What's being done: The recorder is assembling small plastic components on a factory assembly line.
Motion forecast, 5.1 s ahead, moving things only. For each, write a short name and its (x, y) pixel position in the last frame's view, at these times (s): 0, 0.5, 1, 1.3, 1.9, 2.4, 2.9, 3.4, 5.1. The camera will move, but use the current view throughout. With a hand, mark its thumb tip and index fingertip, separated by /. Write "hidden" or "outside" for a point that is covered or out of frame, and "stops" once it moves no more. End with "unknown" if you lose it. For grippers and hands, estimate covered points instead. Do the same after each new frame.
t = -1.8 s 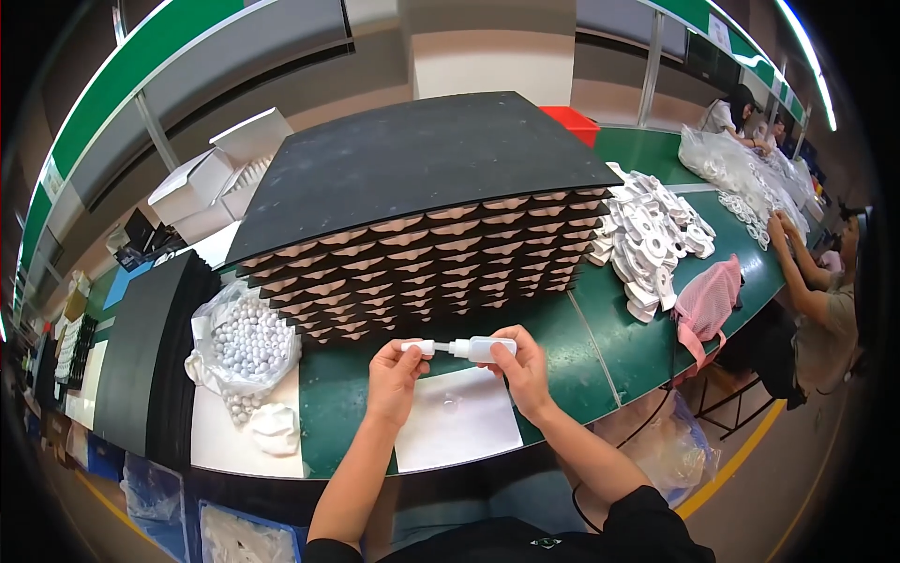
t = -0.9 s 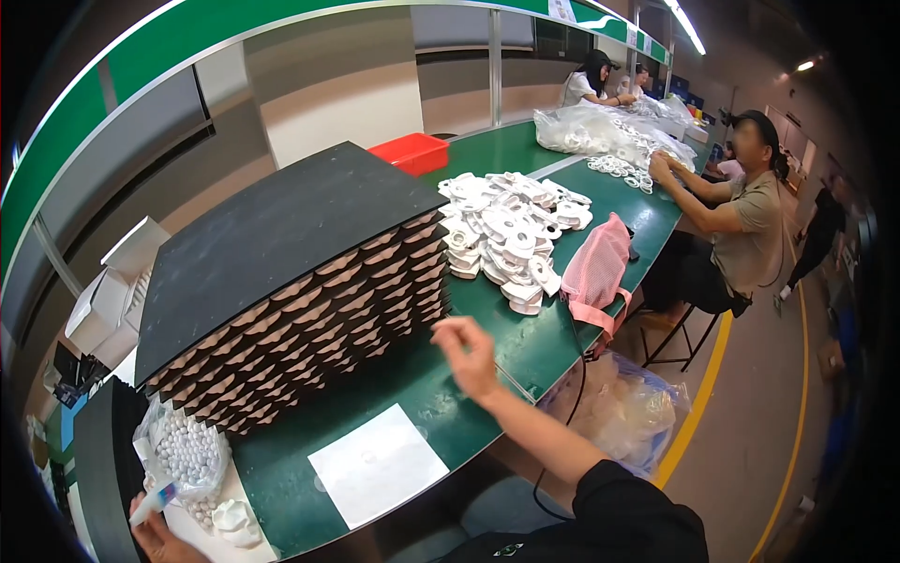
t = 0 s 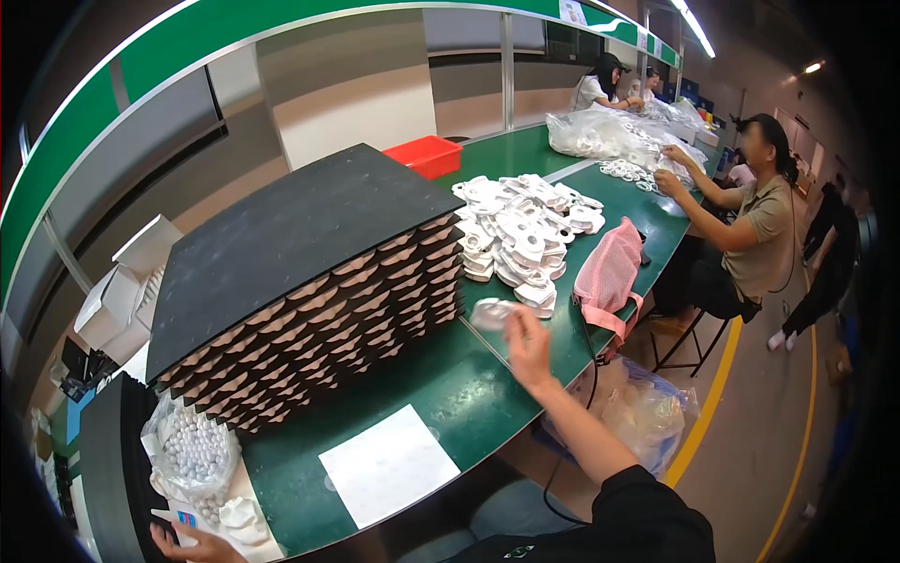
white plastic plate with round hole: (492, 314) (456, 350) (453, 348) (456, 349) (468, 346) (474, 338) hidden hidden hidden
handful of small white balls: hidden hidden hidden hidden (187, 420) (192, 418) (287, 432) (343, 388) (346, 393)
left hand: (168, 521)/(150, 521) (208, 428)/(191, 421) (200, 412)/(190, 398) (203, 401)/(200, 383) (192, 415)/(190, 416) (171, 399)/(181, 396) (268, 406)/(275, 412) (326, 353)/(346, 372) (348, 381)/(347, 363)
right hand: (507, 319)/(503, 312) (473, 347)/(473, 344) (471, 344)/(471, 343) (470, 346)/(470, 344) (483, 339)/(479, 343) (485, 334)/(480, 321) (480, 340)/(476, 331) (490, 331)/(483, 320) unknown

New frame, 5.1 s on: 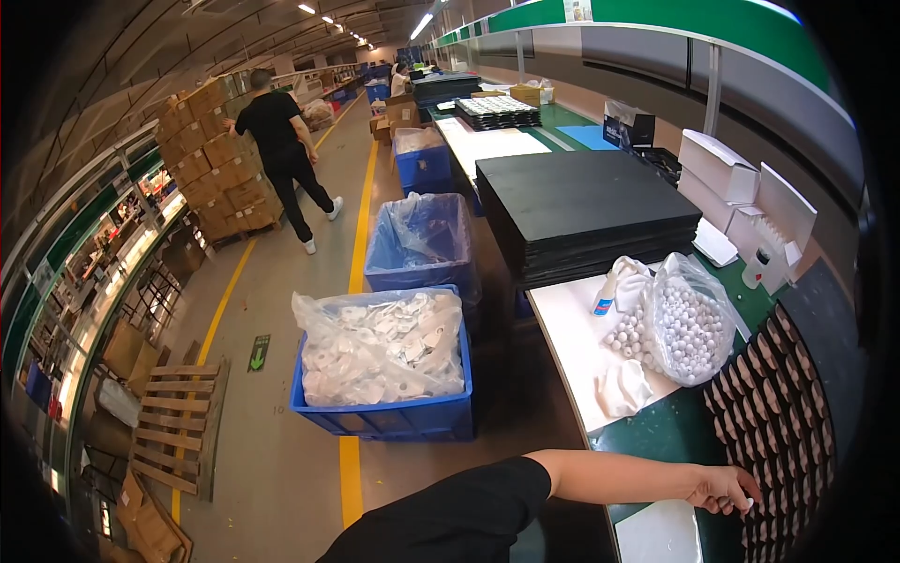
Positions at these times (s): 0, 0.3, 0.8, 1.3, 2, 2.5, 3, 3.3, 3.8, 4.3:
white plastic plate with round hole: hidden hidden hidden hidden outside (682, 549) (672, 548) outside (728, 562) (734, 560)
handful of small white balls: (731, 502) (731, 502) (732, 503) (731, 513) (731, 495) (724, 497) (727, 496) (728, 501) (718, 516) (717, 519)
left hand: (744, 507)/(754, 500) (743, 504)/(746, 499) (749, 506)/(748, 502) (749, 513)/(747, 516) (741, 508)/(746, 504) (744, 498)/(747, 500) (738, 506)/(746, 502) (731, 520)/(740, 514) (718, 540)/(718, 537) (707, 547)/(713, 536)

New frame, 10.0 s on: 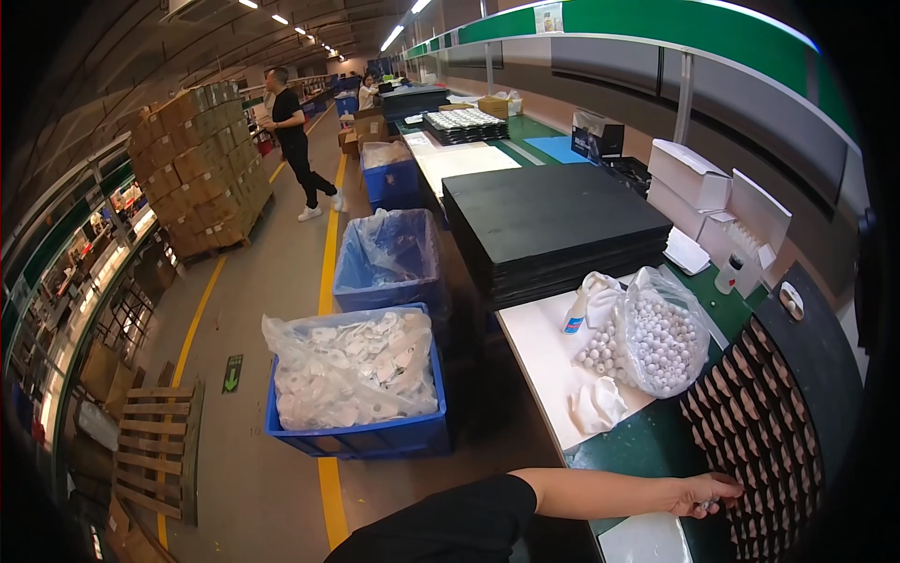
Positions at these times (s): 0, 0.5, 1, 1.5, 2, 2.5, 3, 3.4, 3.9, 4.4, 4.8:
handful of small white balls: (709, 504) (709, 504) (711, 503) (711, 508) (705, 501) (703, 498) (702, 500) (708, 509) (696, 521) (695, 517) (692, 513)
white plastic plate with round hole: hidden hidden hidden hidden outside (670, 552) (658, 552) outside outside (709, 546) (711, 540)
left hand: (741, 489)/(739, 493) (743, 486)/(734, 495) (739, 495)/(739, 494) (739, 496)/(739, 497) (726, 501)/(729, 498) (725, 496)/(732, 494) (724, 498)/(732, 494) (712, 526)/(721, 520) (692, 548)/(705, 542) (678, 543)/(688, 534) (679, 534)/(693, 521)

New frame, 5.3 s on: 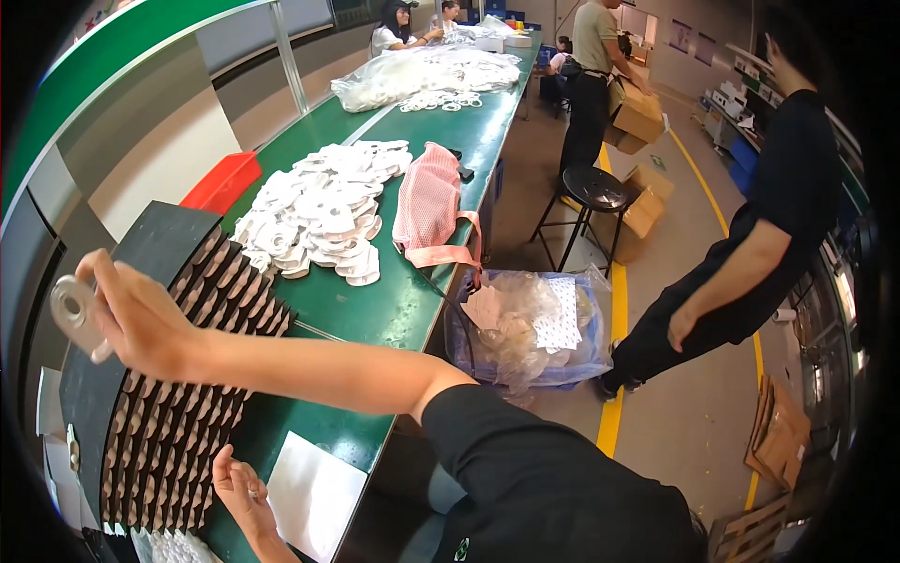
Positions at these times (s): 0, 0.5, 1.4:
handful of small white balls: (253, 493) (242, 474) hidden
white plastic plate with round hole: (82, 318) (135, 301) (78, 407)
left hand: (235, 466)/(229, 446) (249, 458)/(243, 443) (248, 450)/(248, 434)
right hand: (97, 313)/(94, 279) (141, 279)/(146, 278) (85, 406)/(85, 400)

